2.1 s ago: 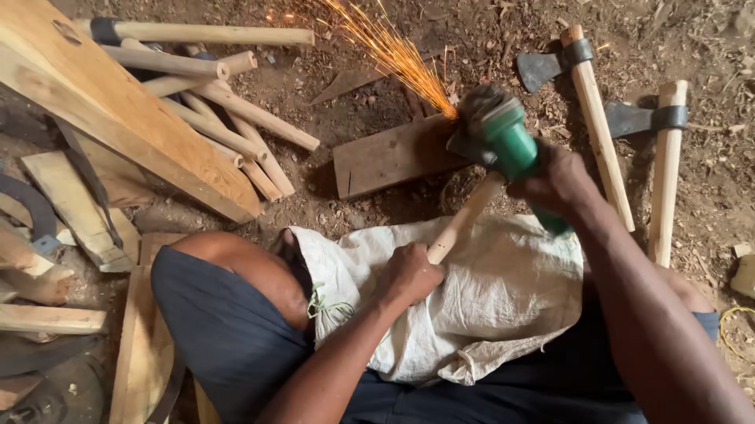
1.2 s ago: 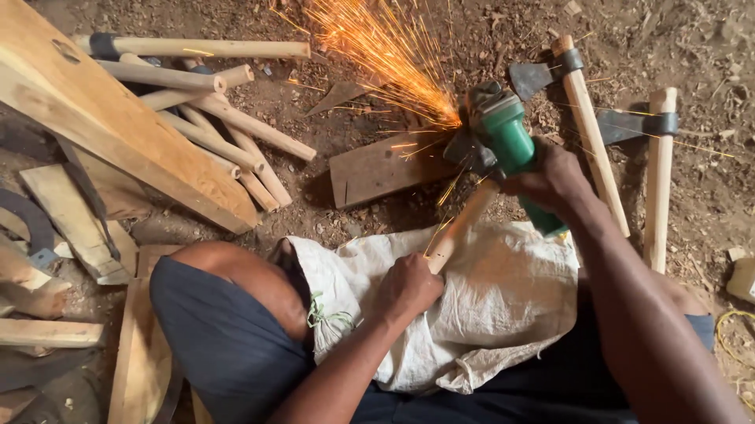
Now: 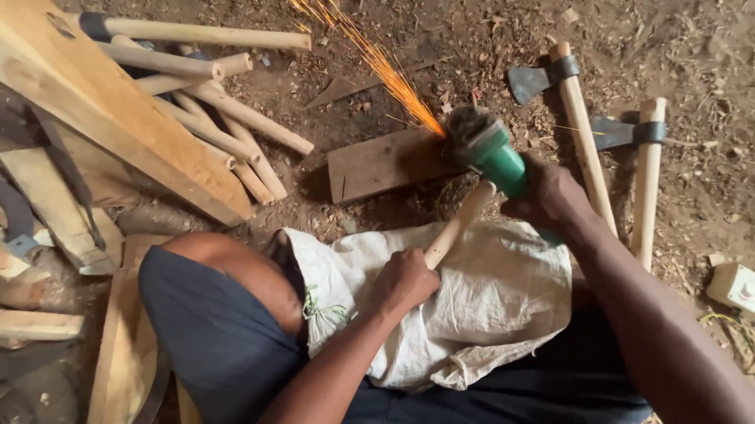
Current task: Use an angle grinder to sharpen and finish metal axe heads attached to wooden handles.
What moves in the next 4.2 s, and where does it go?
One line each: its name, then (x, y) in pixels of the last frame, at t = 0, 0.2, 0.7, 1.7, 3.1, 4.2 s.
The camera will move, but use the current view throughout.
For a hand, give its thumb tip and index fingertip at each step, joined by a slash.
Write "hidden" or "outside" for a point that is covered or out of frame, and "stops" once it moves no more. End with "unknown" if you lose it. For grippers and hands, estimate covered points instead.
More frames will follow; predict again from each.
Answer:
green angle grinder: (499, 165) (500, 171) (518, 159) (514, 151) (512, 151) (503, 172)

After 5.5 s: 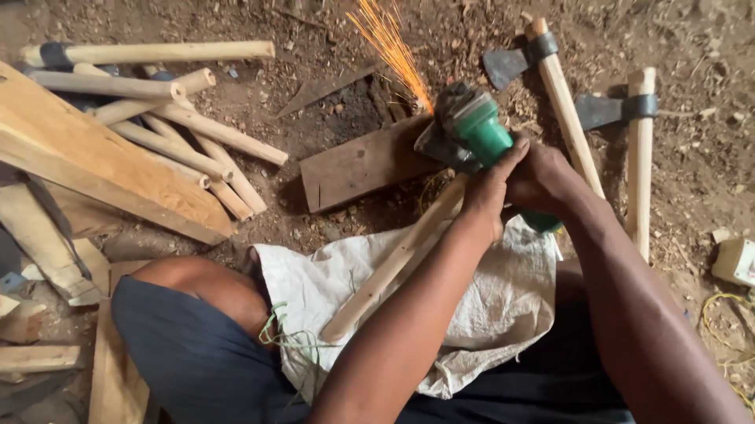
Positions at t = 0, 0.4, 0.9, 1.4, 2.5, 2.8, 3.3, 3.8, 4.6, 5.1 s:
green angle grinder: (490, 143) (479, 154) (480, 162) (566, 102) (513, 134) (485, 157) (475, 154) (455, 175) (464, 153) (447, 162)
axe with wooden handle: (412, 241) (412, 241) (412, 241) (412, 241) (433, 220) (425, 218) (395, 262) stops
left hand: (522, 144)/(507, 154) (525, 140)/(503, 143) (512, 152)/(505, 162) (501, 234)/(466, 198) (429, 236)/(422, 229) (436, 227)/(421, 224) (496, 192)/(473, 200) (493, 163)/(484, 168) (495, 149)/(485, 168) (484, 151)/(478, 169)
right hand: (493, 187)/(508, 158) (513, 200)/(518, 174) (503, 205)/(500, 173) (538, 177)/(547, 123) (518, 199)/(528, 135) (497, 207)/(496, 149) (484, 199)/(489, 150) (503, 213)/(504, 203) (480, 213)/(477, 161) (476, 220)/(471, 162)

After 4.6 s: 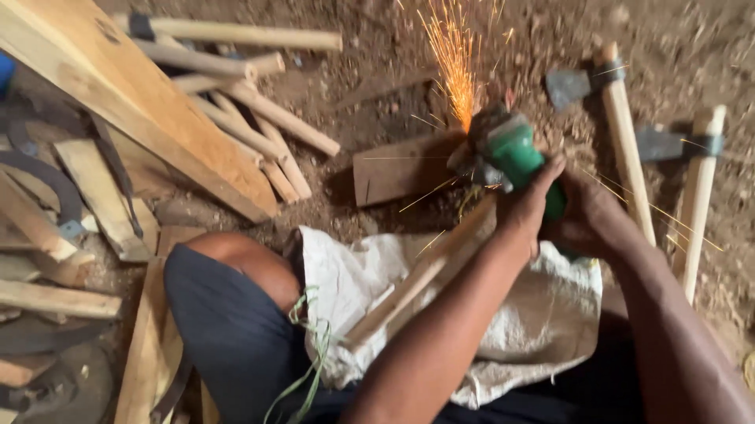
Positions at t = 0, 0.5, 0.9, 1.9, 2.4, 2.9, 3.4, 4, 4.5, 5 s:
green angle grinder: (520, 165) (502, 171) (499, 173) (504, 159) (516, 160) (515, 186) (530, 176) (544, 173) (554, 166) (536, 178)
left hand: (555, 166)/(537, 184) (543, 166)/(529, 184) (538, 169)/(530, 182) (542, 161)/(517, 187) (553, 164)/(536, 185) (567, 181)/(547, 189) (569, 187)/(556, 196) (584, 182)/(572, 188) (600, 163)/(578, 195) (576, 180)/(563, 189)
right hand: (529, 227)/(534, 174) (524, 233)/(527, 175) (522, 231)/(523, 190) (518, 225)/(523, 166) (522, 225)/(535, 187) (547, 245)/(543, 186) (551, 242)/(559, 202) (564, 245)/(573, 211) (637, 253)/(627, 222) (562, 237)/(568, 216)

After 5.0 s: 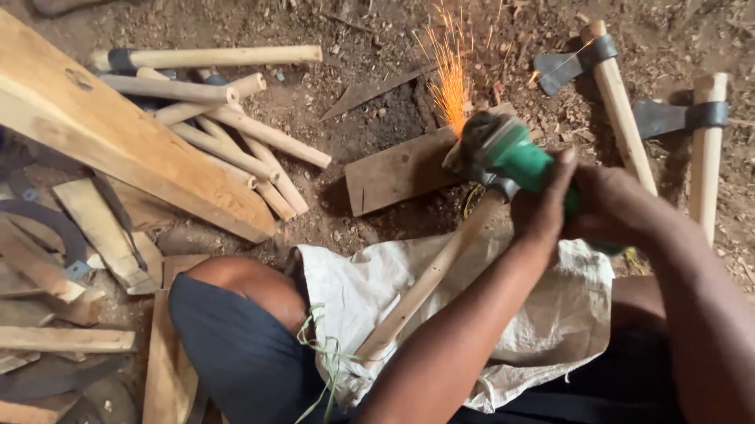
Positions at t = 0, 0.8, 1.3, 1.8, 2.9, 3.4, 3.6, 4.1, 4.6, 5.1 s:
green angle grinder: (526, 165) (505, 172) (505, 172) (506, 170) (518, 170) (503, 178) (515, 161) (494, 166) (503, 156) (581, 159)
left hand: (567, 163)/(556, 172) (545, 170)/(537, 164) (548, 170)/(541, 162) (548, 165)/(546, 162) (556, 174)/(555, 166) (553, 168)/(534, 169) (551, 162)/(542, 175) (541, 161)/(529, 169) (542, 158)/(532, 178) (543, 208)/(511, 170)
right hand: (560, 222)/(564, 200) (541, 226)/(534, 191) (543, 224)/(545, 202) (544, 228)/(545, 195) (551, 232)/(558, 202) (539, 230)/(531, 169) (531, 219)/(534, 188) (530, 221)/(529, 184) (520, 220)/(533, 183) (559, 226)/(572, 175)

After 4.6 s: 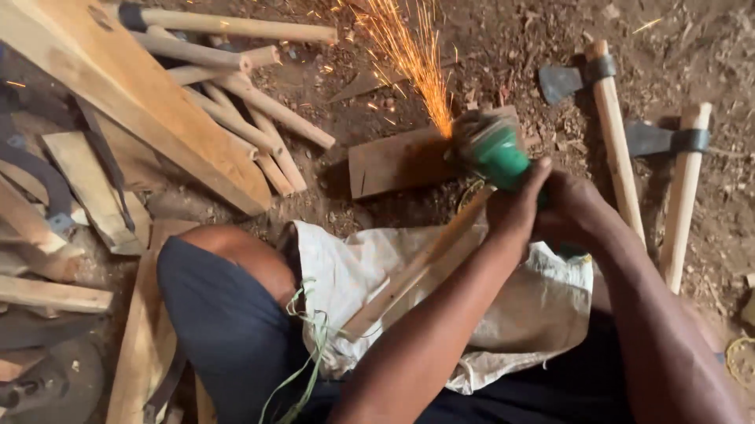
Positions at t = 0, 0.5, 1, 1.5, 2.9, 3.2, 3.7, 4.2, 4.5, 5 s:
green angle grinder: (506, 165) (578, 171) (729, 168) (709, 189) (738, 212) (624, 152) (531, 172) (520, 170) (508, 180) (515, 170)
axe with wooden handle: (427, 257) (427, 257) (427, 257) (427, 257) (463, 138) (386, 145) stops
left hand: (542, 168)/(529, 189) (546, 203)/(517, 171) (368, 229)/(367, 214) (363, 256)/(354, 243) (433, 181)/(427, 147) (337, 165)/(338, 157) (341, 153)/(345, 149) (342, 154)/(345, 160) stops
right hand: (516, 225)/(530, 194) (554, 229)/(568, 185) (698, 171)/(728, 135) (696, 171)/(726, 149) (709, 197)/(708, 188) (593, 218)/(628, 163) (523, 226)/(553, 153) (510, 222)/(535, 158) (498, 232)/(520, 164) (503, 221)/(530, 155)

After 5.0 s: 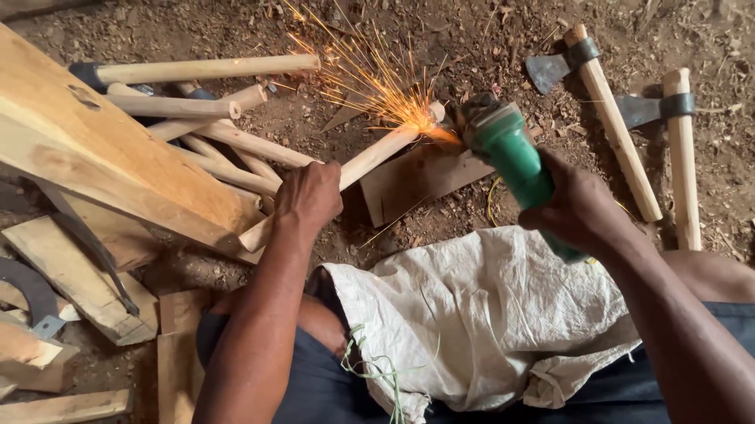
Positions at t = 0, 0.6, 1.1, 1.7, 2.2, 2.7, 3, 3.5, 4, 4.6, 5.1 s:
green angle grinder: (518, 166) (521, 173) (530, 167) (526, 166) (515, 176) (523, 174) (521, 170) (528, 172) (526, 178) (533, 163) (611, 131)
axe with wooden handle: (363, 163) (361, 162) (363, 161) (362, 163) (364, 163) (364, 166) (362, 167) (362, 168) (360, 169) (358, 174) (432, 224)
left hand: (324, 185)/(327, 184) (322, 185)/(325, 184) (324, 187)/(327, 185) (320, 187)/(323, 186) (317, 187)/(322, 187) (325, 194)/(327, 188) (326, 197)/(325, 190) (322, 195)/(324, 190) (324, 198)/(324, 191) (319, 207)/(318, 197) (429, 274)/(418, 261)
right hand: (519, 222)/(529, 147) (524, 229)/(530, 155) (530, 221)/(543, 150) (532, 223)/(537, 153) (528, 234)/(528, 165) (526, 229)/(533, 157) (528, 225)/(534, 154) (531, 225)/(536, 153) (530, 235)/(538, 160) (536, 217)/(544, 150) (595, 196)/(619, 126)

